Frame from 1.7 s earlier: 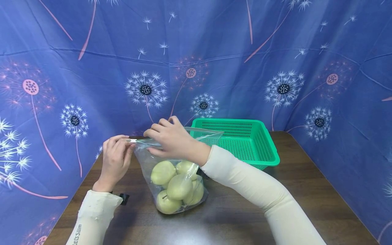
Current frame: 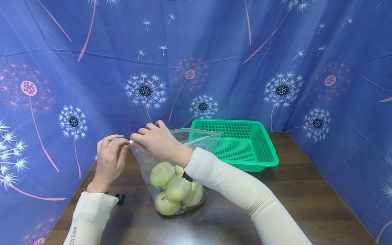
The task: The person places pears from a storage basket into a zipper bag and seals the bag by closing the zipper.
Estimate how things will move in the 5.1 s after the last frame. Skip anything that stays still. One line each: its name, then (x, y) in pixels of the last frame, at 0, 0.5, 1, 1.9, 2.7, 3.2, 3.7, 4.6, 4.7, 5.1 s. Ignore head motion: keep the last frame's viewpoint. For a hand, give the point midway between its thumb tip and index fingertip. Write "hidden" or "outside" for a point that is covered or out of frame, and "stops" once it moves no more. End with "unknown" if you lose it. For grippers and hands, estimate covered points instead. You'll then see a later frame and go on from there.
right hand: (134, 143) (135, 144) (139, 145) (149, 143) (159, 142) (164, 142) (172, 141) (186, 139) (187, 138) (194, 137)

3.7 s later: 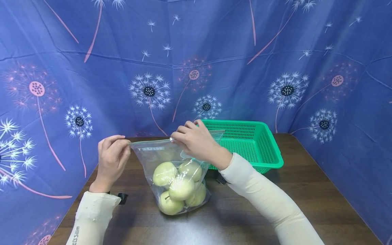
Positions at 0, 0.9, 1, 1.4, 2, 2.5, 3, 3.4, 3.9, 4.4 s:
right hand: (175, 141) (190, 139) (191, 139) (197, 138) (205, 136) (214, 135) (221, 134) (221, 134) (219, 136) (216, 138)

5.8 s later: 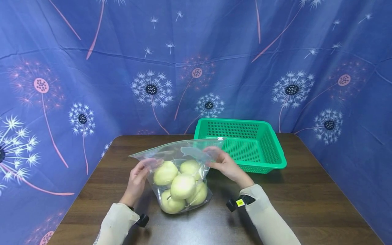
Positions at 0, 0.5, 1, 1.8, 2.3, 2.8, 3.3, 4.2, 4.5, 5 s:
clear zipper bag of pears: (179, 176) (178, 174) (170, 176) (156, 170) (153, 167) (154, 168) (153, 170) (153, 174) stops
left hand: (153, 164) (144, 160) (137, 160) (127, 148) (128, 143) (131, 144) (132, 146) (135, 152) (136, 154) (133, 155)
right hand: (208, 158) (207, 153) (201, 151) (186, 145) (182, 143) (181, 144) (183, 143) (178, 148) (179, 149) (183, 151)

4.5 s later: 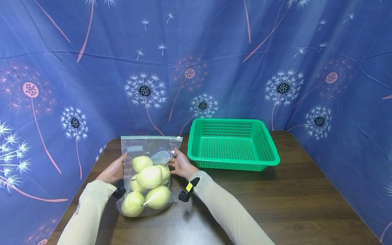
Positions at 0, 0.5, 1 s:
left hand: (131, 156) (128, 157) (123, 158)

